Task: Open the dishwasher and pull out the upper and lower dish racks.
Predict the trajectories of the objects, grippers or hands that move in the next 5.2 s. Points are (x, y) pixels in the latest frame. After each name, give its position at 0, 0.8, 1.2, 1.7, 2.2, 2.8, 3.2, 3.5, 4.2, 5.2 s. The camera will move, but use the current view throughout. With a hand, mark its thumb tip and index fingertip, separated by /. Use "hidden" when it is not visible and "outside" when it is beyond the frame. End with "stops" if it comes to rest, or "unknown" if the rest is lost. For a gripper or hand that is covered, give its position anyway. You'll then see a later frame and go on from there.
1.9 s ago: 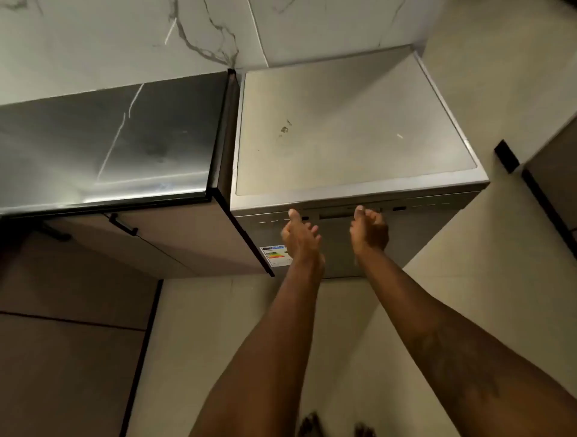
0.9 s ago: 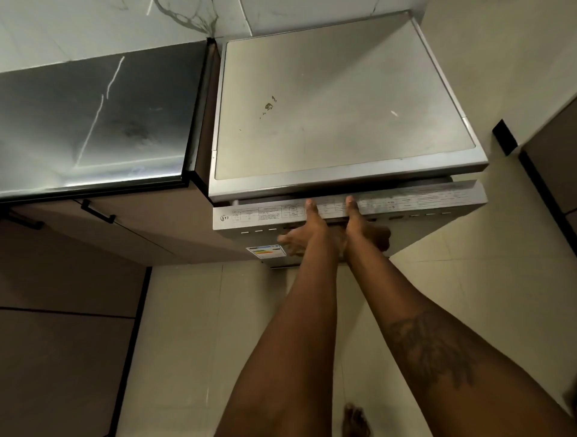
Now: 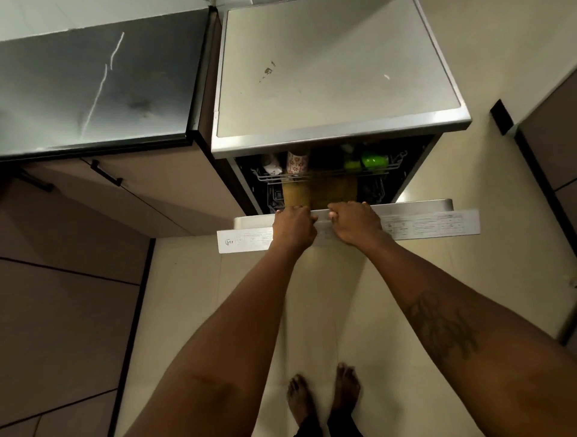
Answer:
silver dishwasher door: (343, 225) (337, 288) stops
wire dish rack with plates and cutting board: (320, 194) (320, 194) (320, 194) (320, 194) (320, 194) (320, 194) (326, 197) (327, 203) (330, 237) (333, 269)
left hand: (312, 217)/(307, 218) (317, 352)/(316, 350) (319, 367)/(320, 366) (320, 366)/(320, 363) (322, 295)/(319, 292) (313, 217)/(313, 205) (317, 217)/(316, 197) (319, 222)/(319, 215) (324, 286)/(322, 284) (332, 330)/(327, 327)
right hand: (333, 213)/(331, 208) (337, 351)/(338, 344) (337, 368)/(339, 359) (336, 368)/(337, 360) (335, 302)/(335, 297) (327, 219)/(324, 206) (324, 216)/(325, 199) (327, 223)/(327, 216) (340, 289)/(338, 291) (345, 332)/(341, 332)

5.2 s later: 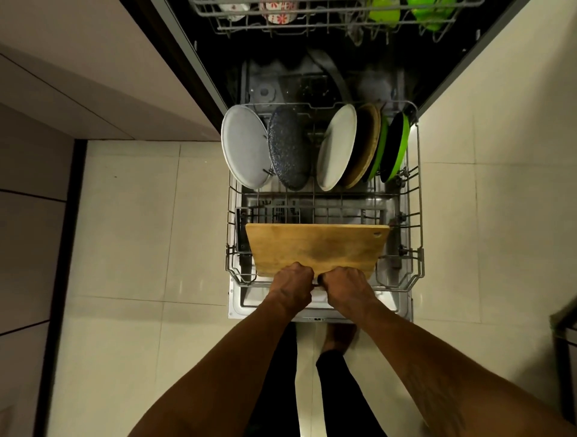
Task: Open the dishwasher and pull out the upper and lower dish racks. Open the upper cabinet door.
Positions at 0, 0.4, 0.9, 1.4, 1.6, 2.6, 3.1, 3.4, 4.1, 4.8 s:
wire dish rack with plates and cutting board: (323, 198) (325, 217) stops
wire dish rack with cups and bowls: (334, 14) (334, 14) (334, 14) outside (338, 8) (337, 105) (339, 116) stops
left hand: (311, 284)/(305, 279) (306, 198)/(309, 198) (310, 28)/outside (291, 18)/(288, 2) (289, 60)/(287, 44) (292, 203)/(295, 203) (298, 227)/(301, 227) (296, 210)/(280, 209) unknown
right hand: (329, 288)/(323, 286) (326, 190)/(323, 186) (343, 53)/(346, 2) (337, 22)/(341, 17) (347, 70)/(339, 60) (341, 202)/(345, 204) (346, 226)/(351, 233) (322, 222)/(327, 222) unknown

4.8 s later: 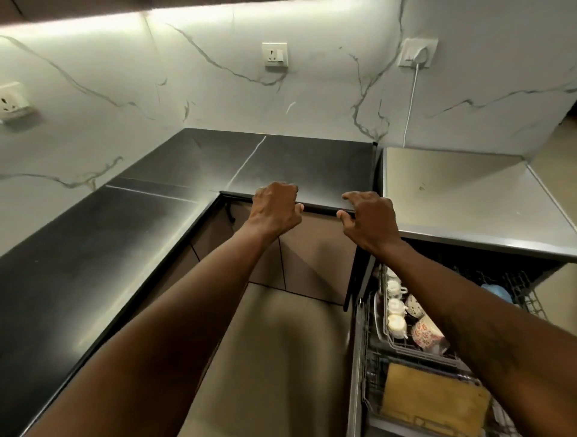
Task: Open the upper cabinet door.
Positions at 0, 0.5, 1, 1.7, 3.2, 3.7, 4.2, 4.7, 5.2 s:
left hand: (302, 202)/(294, 195) (259, 114)/(253, 102) (261, 41)/(254, 21) outside outside outside outside outside outside
right hand: (341, 214)/(347, 198) (293, 127)/(300, 112) (287, 41)/(292, 25) (272, 6)/outside outside outside outside outside outside

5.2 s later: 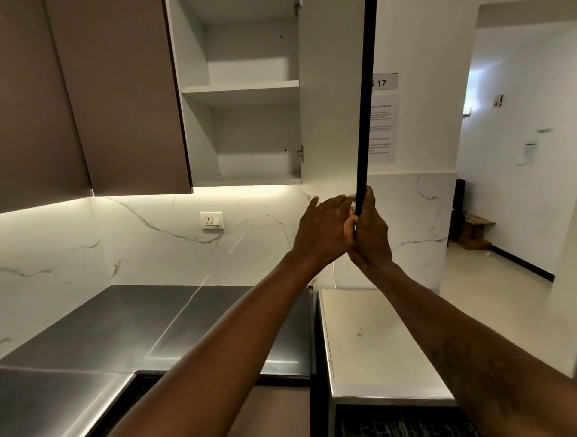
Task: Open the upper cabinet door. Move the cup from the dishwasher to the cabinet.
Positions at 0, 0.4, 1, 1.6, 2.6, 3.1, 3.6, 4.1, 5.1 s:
brown cabinet door with paper drawing: (336, 101) (332, 137) stops
cream mug with diamond pattern: hidden outside outside outside outside outside outside (297, 393) (215, 211)
white mug with red flowers: hidden outside outside outside outside outside outside (324, 388) (234, 208)
left hand: (354, 215)/(353, 195) (351, 265)/(342, 240) outside outside outside outside outside (297, 413)/(304, 380) (218, 224)/(213, 199)
right hand: (337, 217)/(362, 188) (356, 260)/(372, 233) outside outside outside outside outside (316, 405)/(334, 368) (233, 219)/(249, 198)

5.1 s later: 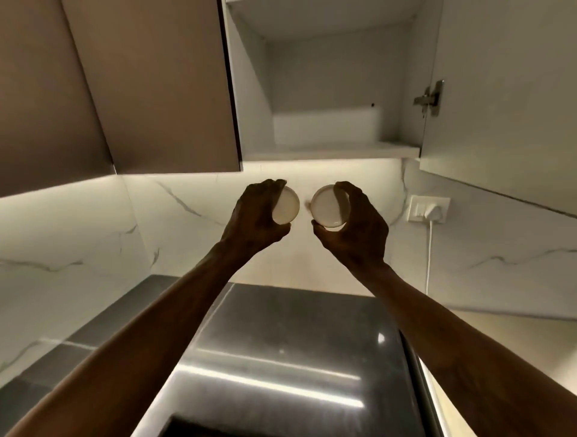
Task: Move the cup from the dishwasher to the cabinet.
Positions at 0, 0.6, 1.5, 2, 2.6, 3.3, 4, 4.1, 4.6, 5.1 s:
cream mug with diamond pattern: (282, 205) (256, 93) outside outside outside stops
white mug with red flowers: (329, 206) (285, 87) outside outside outside stops
left hand: (286, 227)/(279, 183) (268, 113)/(250, 70) outside outside outside (290, 145)/(285, 111) outside/(376, 381) outside/(409, 435) outside outside
right hand: (315, 221)/(344, 183) (284, 108)/(312, 73) outside outside outside (307, 129)/(323, 106) (416, 428)/(420, 379) outside/(454, 425) outside outside

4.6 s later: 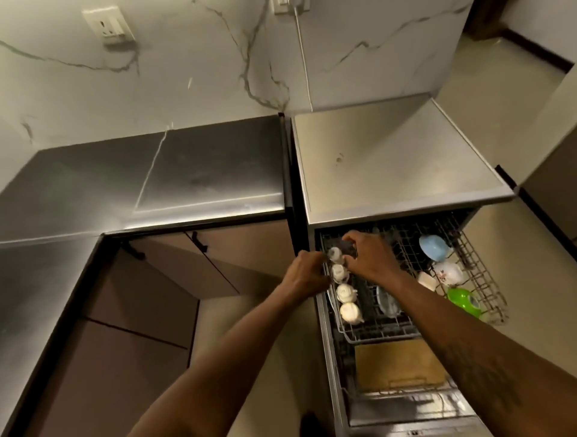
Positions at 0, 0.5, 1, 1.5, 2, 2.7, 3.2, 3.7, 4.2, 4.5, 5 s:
small white teacup: (346, 293) (346, 293) (349, 295) (349, 294) (352, 284) (227, 254) (96, 156) outside outside outside outside
small white teacup with gold trim: (351, 313) (351, 313) (355, 312) (362, 309) (365, 289) (256, 252) (129, 137) outside outside outside outside
left hand: (326, 280)/(326, 271) (352, 299)/(353, 285) (348, 302)/(355, 287) (353, 301)/(355, 288) (357, 289)/(349, 275) (219, 270)/(215, 246) (88, 172)/(68, 143) outside outside outside outside
right hand: (343, 258)/(343, 242) (355, 317)/(352, 306) (352, 316)/(354, 303) (362, 316)/(363, 308) (365, 298)/(362, 281) (257, 269)/(254, 242) (133, 161)/(126, 117) outside outside outside outside

